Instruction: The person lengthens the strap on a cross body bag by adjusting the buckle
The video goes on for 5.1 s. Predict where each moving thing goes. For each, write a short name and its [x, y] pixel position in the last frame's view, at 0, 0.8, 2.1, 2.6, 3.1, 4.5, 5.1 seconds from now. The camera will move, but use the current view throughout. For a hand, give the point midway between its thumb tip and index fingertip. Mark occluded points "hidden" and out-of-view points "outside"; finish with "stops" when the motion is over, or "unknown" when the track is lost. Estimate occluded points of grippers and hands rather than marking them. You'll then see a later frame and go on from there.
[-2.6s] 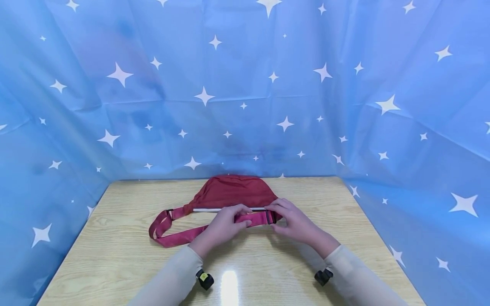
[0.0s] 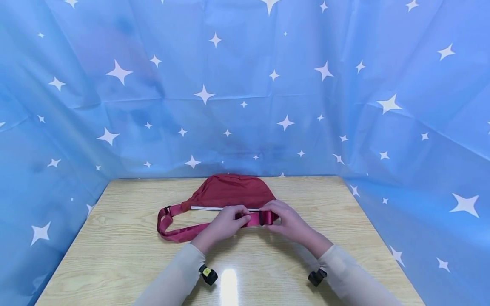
right hand: [268, 219] [265, 219] [265, 217] [264, 215] [264, 209] [272, 219] [280, 219]

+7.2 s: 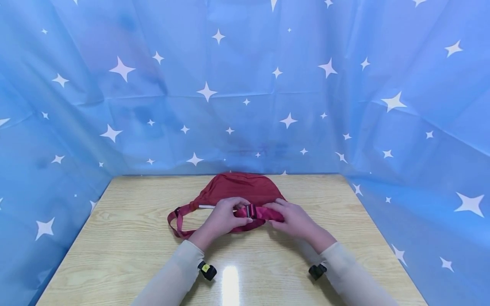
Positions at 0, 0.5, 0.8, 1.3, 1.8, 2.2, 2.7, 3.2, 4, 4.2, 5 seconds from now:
left hand: [258, 214] [261, 215] [260, 215] [249, 216] [254, 216] [250, 215] [250, 217] [246, 217] [254, 219] stops
right hand: [272, 215] [267, 217] [259, 216] [262, 216] [258, 218] [260, 217] [257, 219] [257, 218] [258, 223] [257, 223] [252, 215]

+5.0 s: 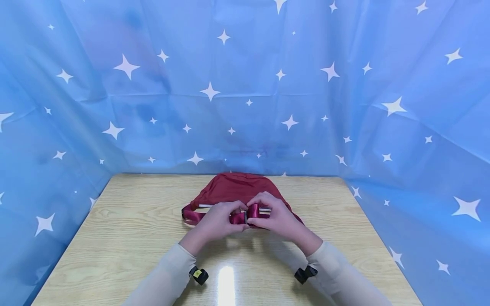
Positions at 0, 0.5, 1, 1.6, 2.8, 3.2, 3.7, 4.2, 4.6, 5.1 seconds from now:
left hand: [254, 220] [252, 220] [251, 218] [251, 218] [248, 216] [247, 214] [243, 212] [243, 211] [244, 210] [240, 210]
right hand: [253, 215] [252, 218] [250, 212] [248, 219] [278, 218] [274, 225] [282, 221] [283, 223] [263, 221] [277, 221]

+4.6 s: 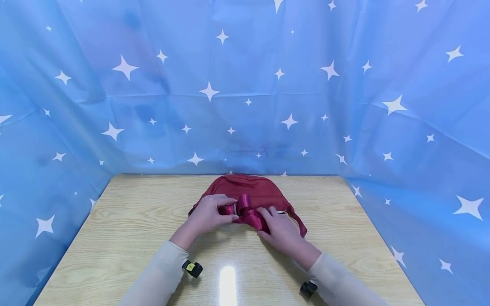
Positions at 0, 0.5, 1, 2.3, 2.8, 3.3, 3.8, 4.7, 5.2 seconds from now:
left hand: [244, 210] [240, 211] [241, 211] [241, 211] [241, 212] [242, 213] [244, 213] [242, 212] [231, 215]
right hand: [264, 221] [278, 220] [280, 224] [264, 217] [278, 218] [265, 218] [246, 215] stops

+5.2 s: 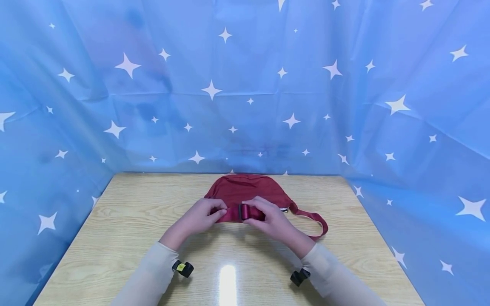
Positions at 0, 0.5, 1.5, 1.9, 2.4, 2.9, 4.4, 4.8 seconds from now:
left hand: [232, 214] [239, 213] [234, 215] [242, 214] [243, 217] [244, 216] [241, 217] [240, 219]
right hand: [248, 214] [245, 216] [245, 216] [245, 218] [247, 217] [243, 212] [237, 211] [240, 207]

